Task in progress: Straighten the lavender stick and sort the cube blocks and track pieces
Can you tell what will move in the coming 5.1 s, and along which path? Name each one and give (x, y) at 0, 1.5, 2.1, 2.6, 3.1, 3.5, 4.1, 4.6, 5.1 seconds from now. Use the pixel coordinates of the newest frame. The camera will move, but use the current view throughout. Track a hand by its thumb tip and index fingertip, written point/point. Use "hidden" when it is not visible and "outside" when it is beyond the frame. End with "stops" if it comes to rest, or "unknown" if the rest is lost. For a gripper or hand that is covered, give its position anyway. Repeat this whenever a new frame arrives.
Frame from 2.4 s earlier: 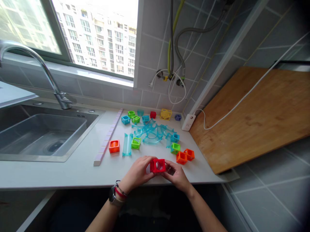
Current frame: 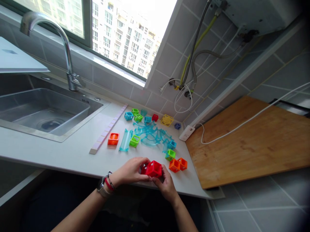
red cube block: (155, 169) (151, 169) (151, 165) (150, 166) (149, 167) (152, 167) (148, 166) stops
red cube block: (155, 117) (154, 118) (158, 154) (157, 163) (157, 163) (163, 160) (157, 162) stops
left hand: (152, 180)/(150, 166) (151, 179)/(149, 169) (151, 173)/(147, 167) (151, 174)/(149, 166) (153, 175)/(150, 166) (153, 177)/(152, 165) (153, 177)/(151, 165) (153, 175)/(151, 165) (153, 172)/(149, 167)
right hand: (152, 178)/(153, 170) (156, 120)/(156, 119) (160, 165)/(160, 164) (157, 173)/(158, 174) (158, 173)/(164, 159) (171, 164)/(168, 156) (160, 171)/(165, 158) (155, 171)/(159, 161) (155, 171)/(155, 162)

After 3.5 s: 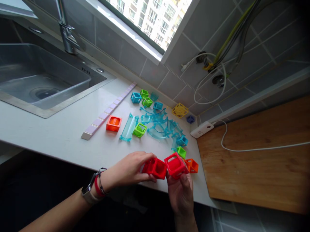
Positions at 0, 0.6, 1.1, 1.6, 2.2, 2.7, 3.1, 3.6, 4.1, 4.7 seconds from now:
red cube block: (158, 168) (153, 166) (153, 166) (152, 165) (151, 165) hidden hidden hidden (152, 159) (152, 160)
red cube block: (176, 165) (166, 167) (165, 167) (165, 166) (166, 167) (164, 173) (164, 171) (164, 170) (163, 158) (163, 159)
left hand: (158, 182)/(157, 165) (158, 182)/(157, 165) (159, 180)/(156, 165) (159, 177)/(153, 167) (154, 176)/(159, 158) (151, 179)/(162, 161) (149, 176)/(161, 159) (149, 173)/(161, 158) (154, 167)/(159, 151) (153, 169)/(158, 150)
right hand: (184, 172)/(179, 158) (168, 177)/(176, 160) (162, 176)/(167, 161) (161, 176)/(162, 163) (158, 178)/(162, 162) (158, 178)/(167, 161) (159, 179)/(168, 159) (159, 178)/(167, 159) (154, 171)/(164, 154) (166, 171)/(162, 147)

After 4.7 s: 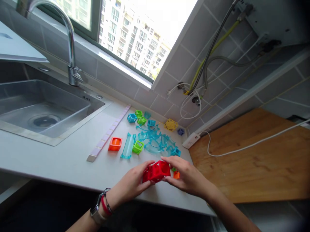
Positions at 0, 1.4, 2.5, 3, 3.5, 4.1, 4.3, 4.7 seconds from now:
red cube block: (146, 176) (162, 123) stops
red cube block: (152, 173) (165, 119) stops
red cube block: (162, 169) (170, 115) stops
left hand: (154, 181)/(157, 163) (151, 184)/(155, 172) (152, 183)/(154, 174) (152, 174)/(152, 172) (153, 174)/(150, 174) (146, 170)/(147, 168) (144, 169)/(149, 158) (143, 167)/(146, 155)
right hand: (165, 180)/(160, 159) (170, 118)/(168, 113) (169, 153)/(171, 144) (163, 184)/(159, 182) (161, 185)/(158, 184) (166, 182)/(162, 181) (169, 181)/(165, 180) (169, 180)/(166, 176)

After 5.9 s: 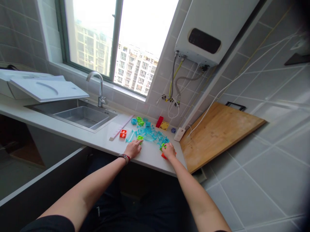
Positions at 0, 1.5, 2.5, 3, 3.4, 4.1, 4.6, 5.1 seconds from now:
green cube block: (140, 139) (141, 156) (141, 146) (140, 148) (141, 147) (140, 150) (140, 150) (141, 146)
green cube block: (163, 147) (163, 145) (166, 142) (160, 147) (153, 152) (154, 152) (152, 150) (154, 148)
left hand: (140, 146)/(143, 141) (140, 153)/(140, 156) (138, 145)/(141, 146) (137, 146)/(140, 147) (139, 145)/(143, 142) (139, 151)/(141, 148) (139, 152)/(140, 148) (141, 150)/(142, 145)
right hand: (164, 148)/(163, 147) (165, 145)/(164, 145) (166, 143)/(165, 141) (158, 142)/(157, 142) (155, 146)/(152, 147) (157, 146)/(152, 147) (154, 146)/(152, 145) (156, 147)/(153, 144)

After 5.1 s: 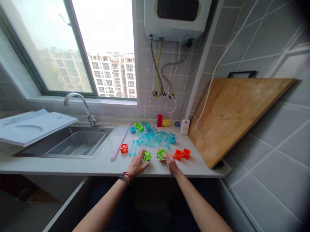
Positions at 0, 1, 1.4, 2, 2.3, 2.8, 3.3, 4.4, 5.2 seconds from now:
green cube block: (161, 155) (160, 151) (156, 154) (156, 156) (160, 149) (153, 150) (154, 154) (153, 156) (151, 155)
left hand: (148, 161)/(147, 155) (149, 159)/(150, 150) (149, 158)/(151, 150) (149, 157)/(152, 151) (149, 157)/(151, 151) (147, 156)/(150, 150) (148, 157)/(151, 152) (148, 157)/(151, 153) (150, 159)/(149, 155)
right hand: (163, 153)/(159, 151) (159, 156)/(158, 156) (158, 157)/(158, 159) (159, 155)/(158, 159) (161, 154)/(159, 151) (154, 161)/(151, 155) (152, 160)/(152, 157) (153, 159)/(151, 160) (154, 160)/(156, 157)

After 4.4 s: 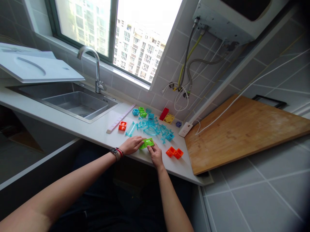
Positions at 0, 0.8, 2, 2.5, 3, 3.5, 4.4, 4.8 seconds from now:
green cube block: (143, 145) (141, 145) (150, 133) (146, 138) (146, 140) (145, 139) (144, 135) (142, 131)
green cube block: (149, 143) (147, 141) (155, 131) (151, 136) (151, 139) (150, 137) (148, 134) (142, 124)
green cube block: (143, 114) (143, 114) (143, 114) (143, 114) (143, 114) (146, 113) (149, 114) (155, 115)
green cube block: (141, 110) (141, 110) (141, 110) (141, 110) (141, 110) (142, 110) (145, 114) (147, 114)
left hand: (144, 143)/(148, 140) (145, 145)/(145, 141) (154, 136)/(155, 131) (148, 142)/(151, 135) (148, 145)/(151, 138) (148, 144)/(150, 137) (147, 140)/(149, 130) (142, 125)/(146, 125)
right hand: (149, 146)/(146, 146) (149, 147)/(151, 146) (163, 140)/(160, 138) (147, 111)/(147, 112) (145, 116)/(145, 115) (149, 113)/(147, 112) (151, 114)/(151, 112) (157, 116)/(159, 115)

